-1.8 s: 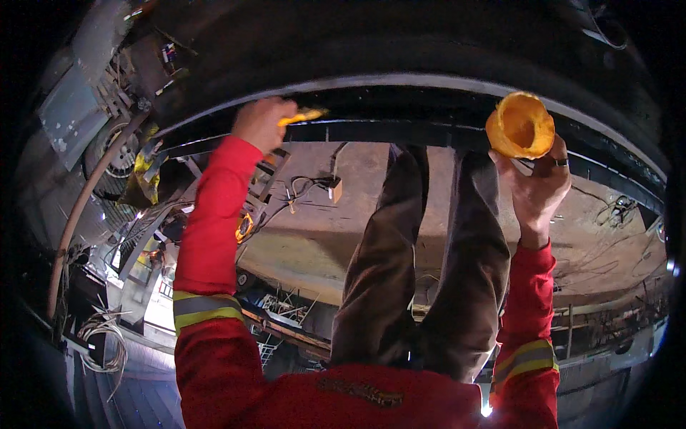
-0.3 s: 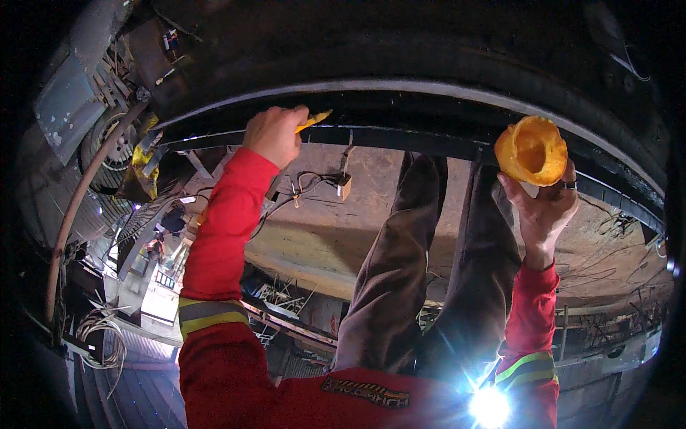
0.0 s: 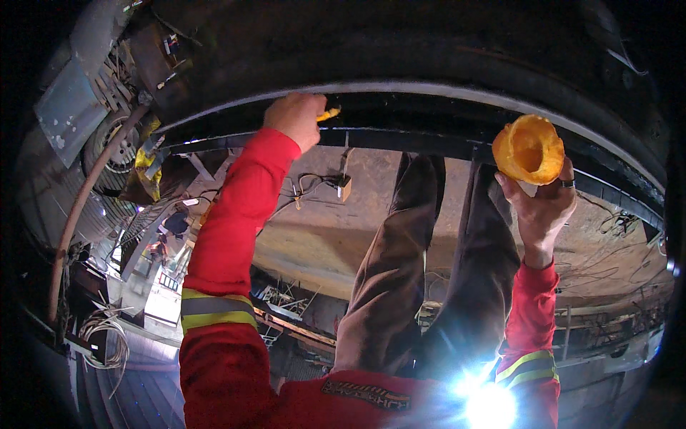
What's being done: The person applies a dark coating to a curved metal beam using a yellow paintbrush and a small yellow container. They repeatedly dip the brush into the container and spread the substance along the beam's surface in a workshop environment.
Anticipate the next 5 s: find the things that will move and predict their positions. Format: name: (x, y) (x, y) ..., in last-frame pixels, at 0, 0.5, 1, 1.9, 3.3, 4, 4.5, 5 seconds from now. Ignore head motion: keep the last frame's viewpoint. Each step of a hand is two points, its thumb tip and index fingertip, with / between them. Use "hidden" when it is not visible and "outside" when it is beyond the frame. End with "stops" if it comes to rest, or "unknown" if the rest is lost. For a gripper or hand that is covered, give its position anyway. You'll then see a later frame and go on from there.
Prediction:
yellow paintbrush: (323, 116) (331, 143) (371, 151) (332, 151) (337, 160) (458, 125) (435, 119) (439, 127)
small yellow container: (530, 150) (549, 159) (548, 165) (548, 179) (544, 195) (592, 205) (599, 201) (599, 198)
left hand: (314, 124)/(316, 113) (315, 171)/(315, 161) (364, 173)/(356, 168) (343, 172)/(336, 172) (332, 178)/(324, 170) (445, 127)/(450, 117) (420, 123)/(413, 118) (433, 120)/(415, 119)
right hand: (500, 178)/(537, 141) (520, 182)/(557, 151) (521, 194)/(556, 156) (528, 205)/(553, 176) (515, 219)/(554, 188) (568, 227)/(598, 201) (579, 222)/(606, 194) (578, 218)/(605, 193)

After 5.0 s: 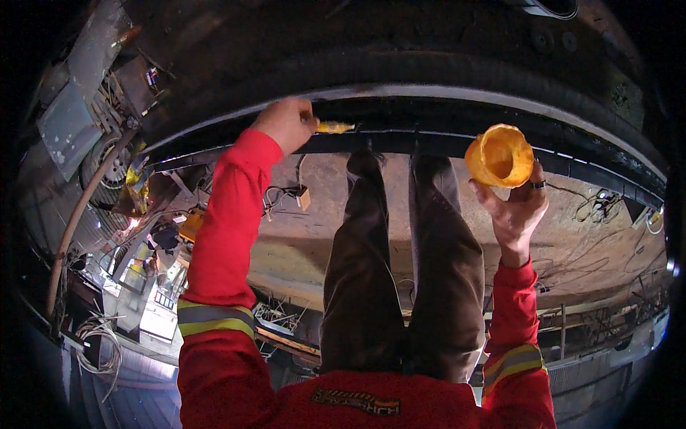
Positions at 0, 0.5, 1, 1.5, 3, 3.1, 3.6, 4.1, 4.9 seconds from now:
yellow paintbrush: (326, 127) (276, 132) (280, 140) (359, 126) (347, 142) (342, 120) (345, 115) (368, 123) (350, 124)
small yellow container: (499, 157) (505, 145) (508, 146) (517, 152) (517, 161) (517, 158) (513, 159) (515, 161) (481, 187)
left hand: (318, 122)/(304, 124) (266, 144)/(264, 136) (270, 149)/(271, 138) (337, 135)/(345, 126) (333, 143)/(336, 128) (328, 133)/(331, 117) (330, 120)/(334, 108) (351, 130)/(360, 116) (341, 134)/(331, 129)
right hand: (474, 184)/(510, 150) (481, 174)/(514, 136) (482, 176)/(518, 138) (491, 181)/(523, 148) (491, 187)/(525, 153) (491, 185)/(525, 151) (490, 186)/(523, 152) (489, 188)/(522, 155) (452, 211)/(488, 187)

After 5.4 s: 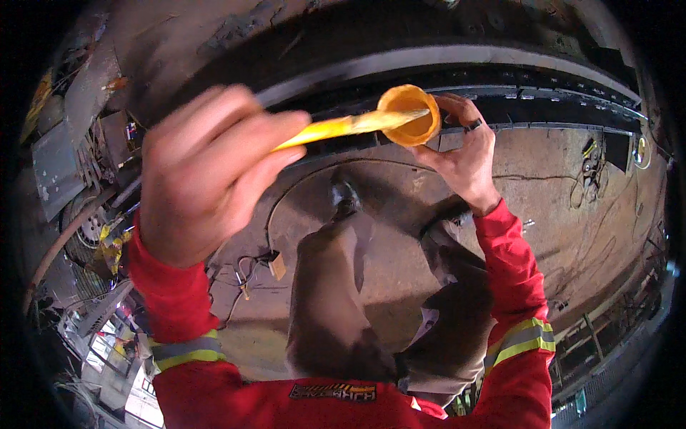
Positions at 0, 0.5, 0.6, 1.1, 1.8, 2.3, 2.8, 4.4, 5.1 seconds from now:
yellow paintbrush: (338, 128) (390, 132) (389, 127) (368, 127) (220, 159) (289, 131) (284, 132) (296, 134) (273, 137)
small yellow container: (408, 116) (424, 108) (421, 108) (413, 107) (434, 95) (439, 94) (438, 101) (439, 100) (443, 102)
left hand: (279, 154)/(287, 122) (377, 142)/(367, 131) (379, 135)/(370, 127) (338, 145)/(338, 140) (227, 201)/(211, 193) (279, 145)/(272, 141) (275, 147)/(266, 145) (291, 144)/(279, 145) (259, 159)/(249, 163)
right hand: (412, 143)/(431, 100) (434, 128)/(445, 100) (431, 128)/(441, 100) (417, 132)/(435, 103) (423, 124)/(444, 93) (425, 125)/(448, 91) (425, 132)/(448, 98) stops

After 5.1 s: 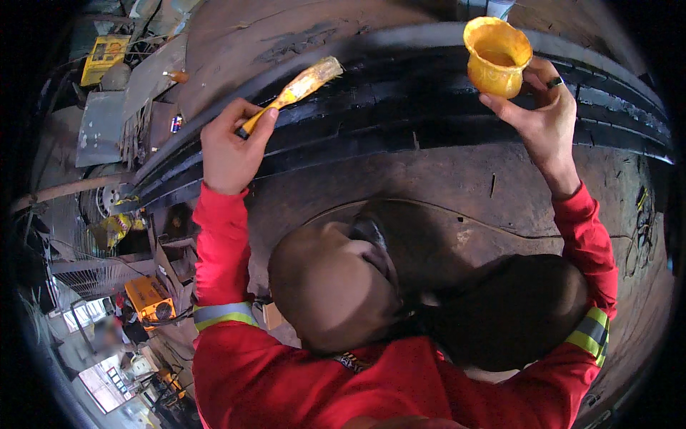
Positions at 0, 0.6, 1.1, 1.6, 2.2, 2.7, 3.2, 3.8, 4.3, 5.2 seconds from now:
yellow paintbrush: (289, 95) (322, 68) (338, 85) (340, 90) (338, 86) (368, 77) (294, 75) (382, 78) (419, 27) (453, 49)
small yellow container: (496, 57) (510, 56) (567, 80) (581, 89) (582, 95) (581, 94) (571, 89) (577, 100) (532, 78) (522, 80)
left hand: (266, 115)/(254, 120) (307, 83)/(288, 78) (328, 96)/(305, 92) (331, 102)/(310, 94) (328, 97)/(301, 90) (355, 90)/(331, 84) (286, 85)/(260, 92) (376, 82)/(363, 73) (351, 40)/(358, 10) (415, 47)/(410, 40)
right hand: (483, 98)/(504, 59) (502, 92)/(528, 55) (553, 78)/(578, 50) (586, 89)/(590, 62) (568, 87)/(586, 60) (568, 92)/(588, 62) (563, 88)/(583, 58) (563, 92)/(586, 65) (532, 114)/(556, 79) (524, 114)/(547, 82)

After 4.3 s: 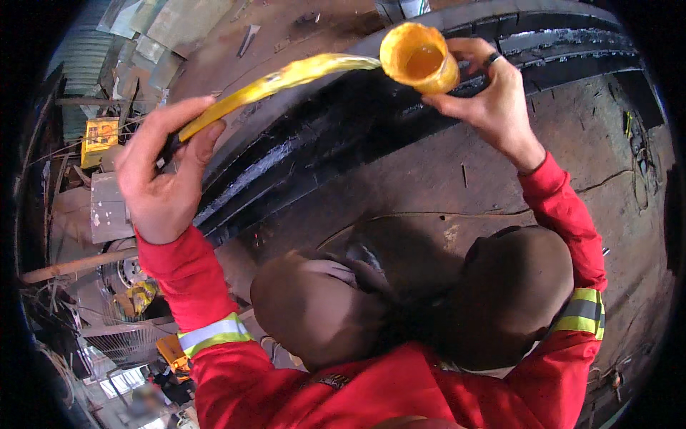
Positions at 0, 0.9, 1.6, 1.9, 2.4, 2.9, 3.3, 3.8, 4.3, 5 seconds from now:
yellow paintbrush: (263, 88) (329, 75) (307, 27) (213, 16) (291, 107) (286, 119) (315, 98) (335, 93) (274, 99) (344, 80)
small yellow container: (419, 59) (417, 66) (420, 68) (418, 66) (466, 42) (479, 47) (493, 53) (499, 54) (496, 55) (533, 69)
left hand: (223, 122)/(214, 104) (294, 92)/(293, 86) (254, 74)/(274, 80) (186, 64)/(219, 55) (259, 139)/(254, 127) (266, 139)/(267, 128) (289, 118)/(291, 108) (311, 114)/(308, 108) (249, 116)/(245, 108) (323, 92)/(325, 84)
right hand: (435, 93)/(443, 47) (434, 97)/(443, 54) (431, 99)/(444, 59) (427, 99)/(442, 61) (457, 75)/(481, 48) (472, 73)/(495, 42) (483, 69)/(504, 45) (487, 66)/(509, 43) (487, 80)/(512, 50) (522, 76)/(545, 61)

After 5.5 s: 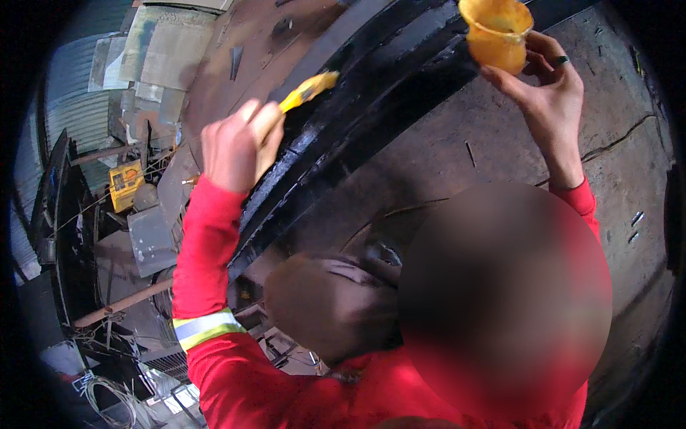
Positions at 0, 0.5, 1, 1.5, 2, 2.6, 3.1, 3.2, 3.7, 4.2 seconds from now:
yellow paintbrush: (299, 95) (315, 75) (478, 80) (418, 79) (393, 68) (385, 77) (292, 54) (298, 62) (307, 79) (352, 57)
small yellow container: (496, 34) (500, 61) (481, 91) (480, 81) (462, 87) (465, 53) (509, 48) (516, 50) (537, 57) (519, 57)
left hand: (280, 120)/(273, 118) (285, 110)/(280, 102) (437, 94)/(443, 74) (382, 89)/(376, 79) (334, 83)/(349, 80) (329, 96)/(335, 94) (265, 97)/(263, 74) (276, 93)/(266, 74) (288, 103)/(292, 94) (333, 79)/(329, 79)
right hand: (486, 70)/(510, 35) (497, 97)/(518, 57) (494, 119)/(510, 73) (490, 115)/(507, 73) (473, 118)/(489, 77) (468, 97)/(487, 54) (501, 79)/(525, 51) (507, 81)/(532, 53) (521, 87)/(546, 61) (507, 95)/(532, 57)

